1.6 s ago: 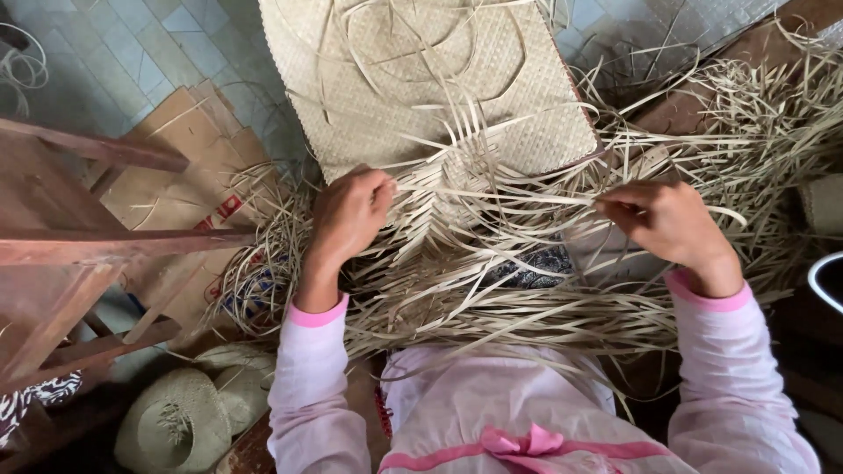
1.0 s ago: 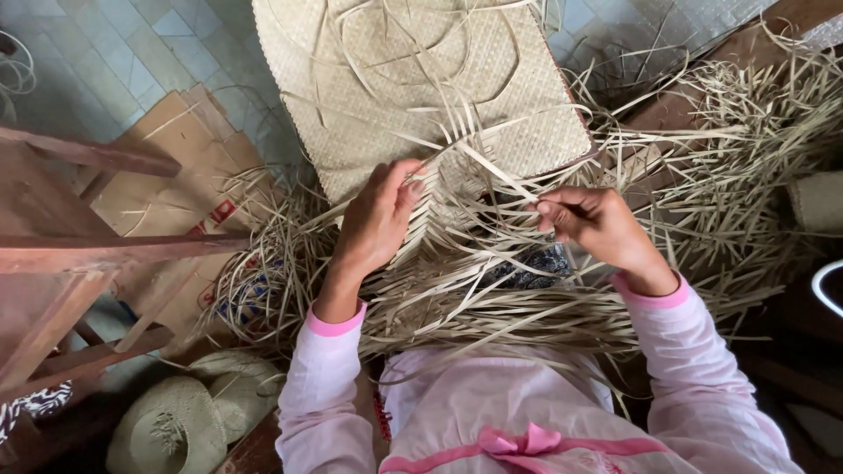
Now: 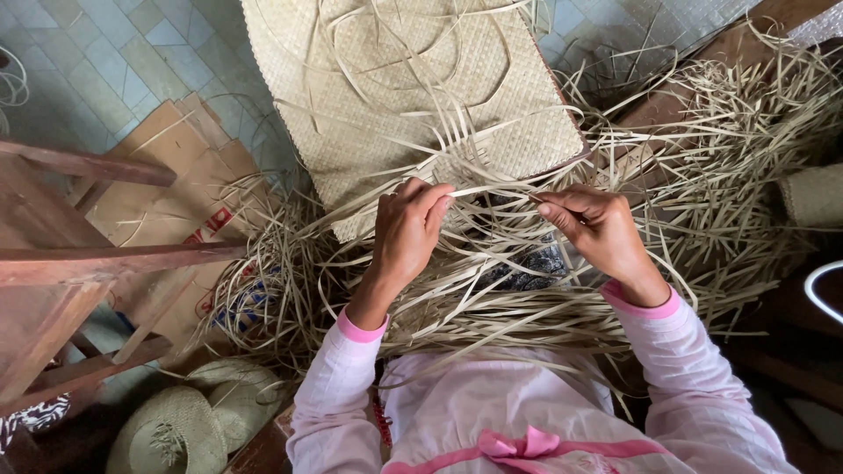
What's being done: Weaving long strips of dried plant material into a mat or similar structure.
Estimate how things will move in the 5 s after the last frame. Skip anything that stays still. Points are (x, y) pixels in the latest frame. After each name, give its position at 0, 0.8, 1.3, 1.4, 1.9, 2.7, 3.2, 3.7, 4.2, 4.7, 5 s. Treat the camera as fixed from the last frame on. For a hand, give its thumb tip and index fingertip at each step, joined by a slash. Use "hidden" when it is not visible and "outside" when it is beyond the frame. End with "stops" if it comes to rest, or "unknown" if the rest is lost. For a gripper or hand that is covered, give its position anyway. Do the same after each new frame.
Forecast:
long dried palm strip: (507, 191) (525, 165) (555, 178) (563, 170) (517, 211) (486, 214) (478, 220) (476, 212) (469, 209) (476, 207) (461, 206)
thin palm sliver: hidden (480, 194) (216, 209) (127, 219) (179, 173) hidden hidden hidden hidden hidden hidden
left hand: (449, 200)/(452, 191) (451, 198)/(463, 190) (123, 230)/(130, 213) (55, 240)/(44, 218) (469, 208)/(491, 196) (438, 216)/(461, 209) (459, 230)/(460, 211) (459, 219)/(469, 217) (444, 209)/(455, 198) (439, 211)/(459, 200) (447, 209)/(460, 200)
right hand: (541, 209)/(536, 200) (555, 194)/(547, 197) (590, 186)/(582, 188) (594, 185)/(588, 183) (542, 209)/(543, 219) (535, 215)/(529, 215) (508, 226)/(503, 223) (499, 221)/(495, 217) (497, 219)/(493, 215) (497, 197)/(491, 183) (473, 207)/(466, 211)

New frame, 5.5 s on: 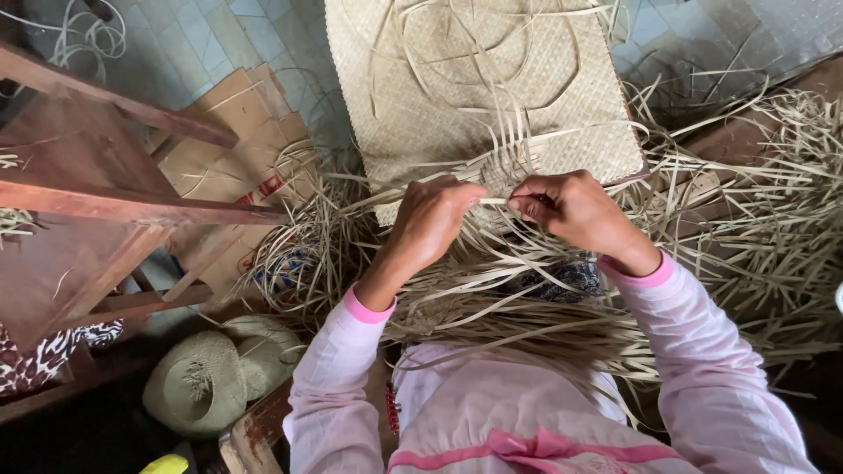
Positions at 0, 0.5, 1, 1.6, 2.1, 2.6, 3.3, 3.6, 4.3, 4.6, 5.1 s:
long dried palm strip: (494, 201) (454, 169) (506, 163) (507, 153) (502, 159) (506, 161) (501, 162) (501, 164) (484, 164) (476, 152) (476, 171)
unfinished weaving with loose strands: (482, 226) (482, 226) (482, 226) (503, 170) (502, 174) (502, 178) (498, 181) (498, 183) (499, 180) (493, 179) (482, 188)
left hand: (466, 199)/(487, 195) (379, 148)/(394, 132) (481, 157)/(485, 169) (488, 157)/(486, 160) (479, 168)/(481, 168) (482, 170)/(482, 170) (478, 170)/(483, 169) (475, 172)/(483, 173) (474, 175)/(478, 174) (475, 174)/(478, 173) (475, 174)/(473, 178)
right hand: (520, 203)/(514, 205) (508, 173)/(504, 179) (508, 152)/(509, 171) (532, 146)/(528, 145) (531, 156)/(523, 145) (535, 149)/(530, 152) (528, 150)/(523, 150) (526, 152)/(522, 152) (491, 158)/(489, 159) (474, 161)/(478, 158) (489, 184)/(486, 179)

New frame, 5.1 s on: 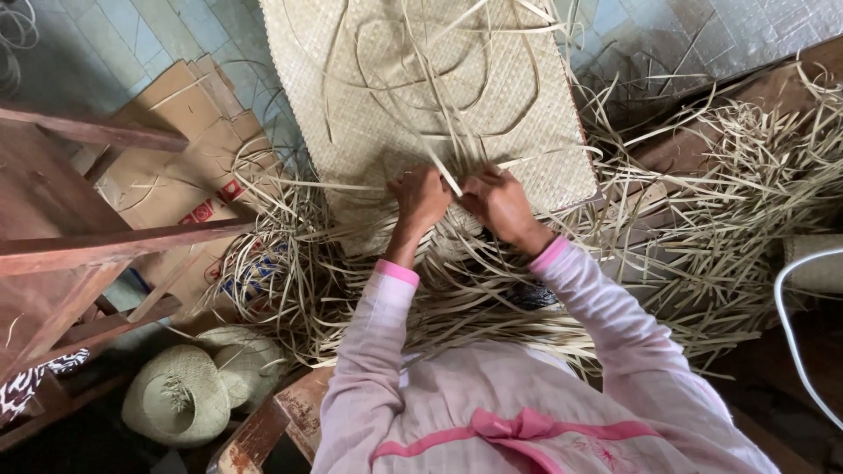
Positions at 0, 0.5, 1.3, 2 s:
long dried palm strip: (448, 179) (443, 186) (477, 169) (474, 162)
left hand: (446, 183)/(445, 186) (455, 182)/(447, 184) (462, 177)/(458, 176) (464, 184)/(466, 185)
right hand: (462, 194)/(458, 190) (457, 210)/(460, 204) (467, 192)/(470, 188) (469, 184)/(474, 194)

